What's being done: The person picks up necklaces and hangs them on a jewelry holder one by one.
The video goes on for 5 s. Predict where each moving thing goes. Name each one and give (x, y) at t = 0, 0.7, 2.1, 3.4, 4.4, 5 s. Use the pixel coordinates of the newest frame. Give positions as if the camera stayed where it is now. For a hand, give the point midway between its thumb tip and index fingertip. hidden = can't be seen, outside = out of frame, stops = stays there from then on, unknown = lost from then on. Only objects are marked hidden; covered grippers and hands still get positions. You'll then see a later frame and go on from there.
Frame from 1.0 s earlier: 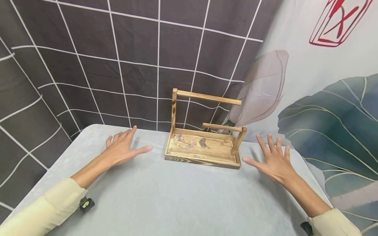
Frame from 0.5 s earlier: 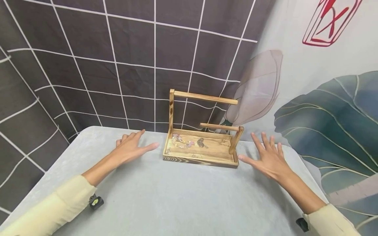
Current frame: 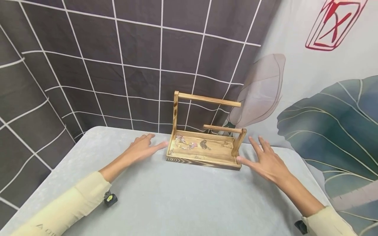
left hand: (161, 138) (170, 138) (173, 146) stops
right hand: (247, 147) (237, 152) (215, 145) (206, 148) (211, 140) (220, 146)

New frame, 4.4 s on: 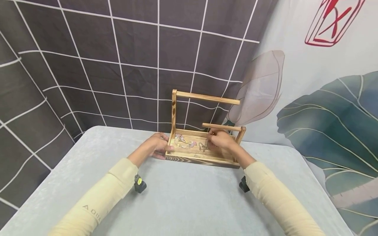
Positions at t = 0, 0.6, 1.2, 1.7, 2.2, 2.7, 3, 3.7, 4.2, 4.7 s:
dark metal chain necklace: (204, 146) (205, 146) (204, 146) (205, 146) (205, 146) (205, 142) (205, 137) (215, 127) (223, 115) (242, 94)
right hand: (210, 138) (219, 144) (213, 138) (213, 139) (210, 137) (208, 128) (207, 121) (217, 107) (230, 92) (248, 69)

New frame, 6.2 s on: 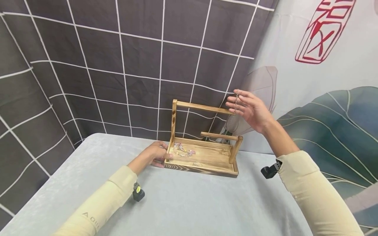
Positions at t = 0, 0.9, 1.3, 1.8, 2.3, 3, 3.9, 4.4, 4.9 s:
dark metal chain necklace: (234, 113) (213, 121) (203, 121) (196, 124) (186, 124) (180, 123) stops
right hand: (238, 93) (219, 101) (209, 102) (198, 104) (189, 108) (182, 111) (184, 123) (183, 133) (189, 147)

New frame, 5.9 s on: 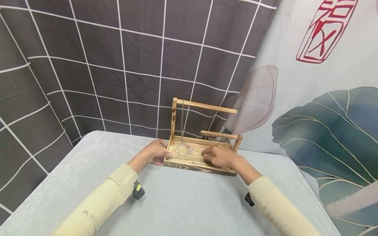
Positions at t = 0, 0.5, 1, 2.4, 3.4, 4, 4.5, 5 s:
colorful beaded necklace: (185, 149) (185, 149) (191, 150) (193, 146) (192, 145) (196, 140) (201, 132) (200, 125)
right hand: (205, 155) (208, 153) (198, 153) (195, 140) (190, 137) (196, 127) (199, 119) (197, 107)

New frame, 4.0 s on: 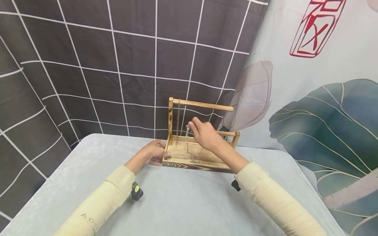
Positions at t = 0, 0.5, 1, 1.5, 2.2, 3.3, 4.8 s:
colorful beaded necklace: (191, 139) (195, 130) (194, 123) (197, 114) (204, 109) (227, 107) (220, 109)
right hand: (193, 126) (195, 118) (194, 106) (198, 97) (208, 91) (232, 89) (222, 92)

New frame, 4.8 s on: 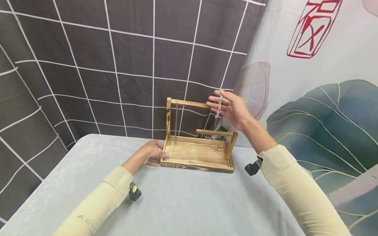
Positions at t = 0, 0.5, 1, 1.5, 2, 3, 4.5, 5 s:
colorful beaded necklace: (219, 109) (210, 114) (199, 116) (189, 118) stops
right hand: (220, 92) (211, 97) (197, 101) (189, 104) (184, 111) (189, 122) (195, 161) (202, 156)

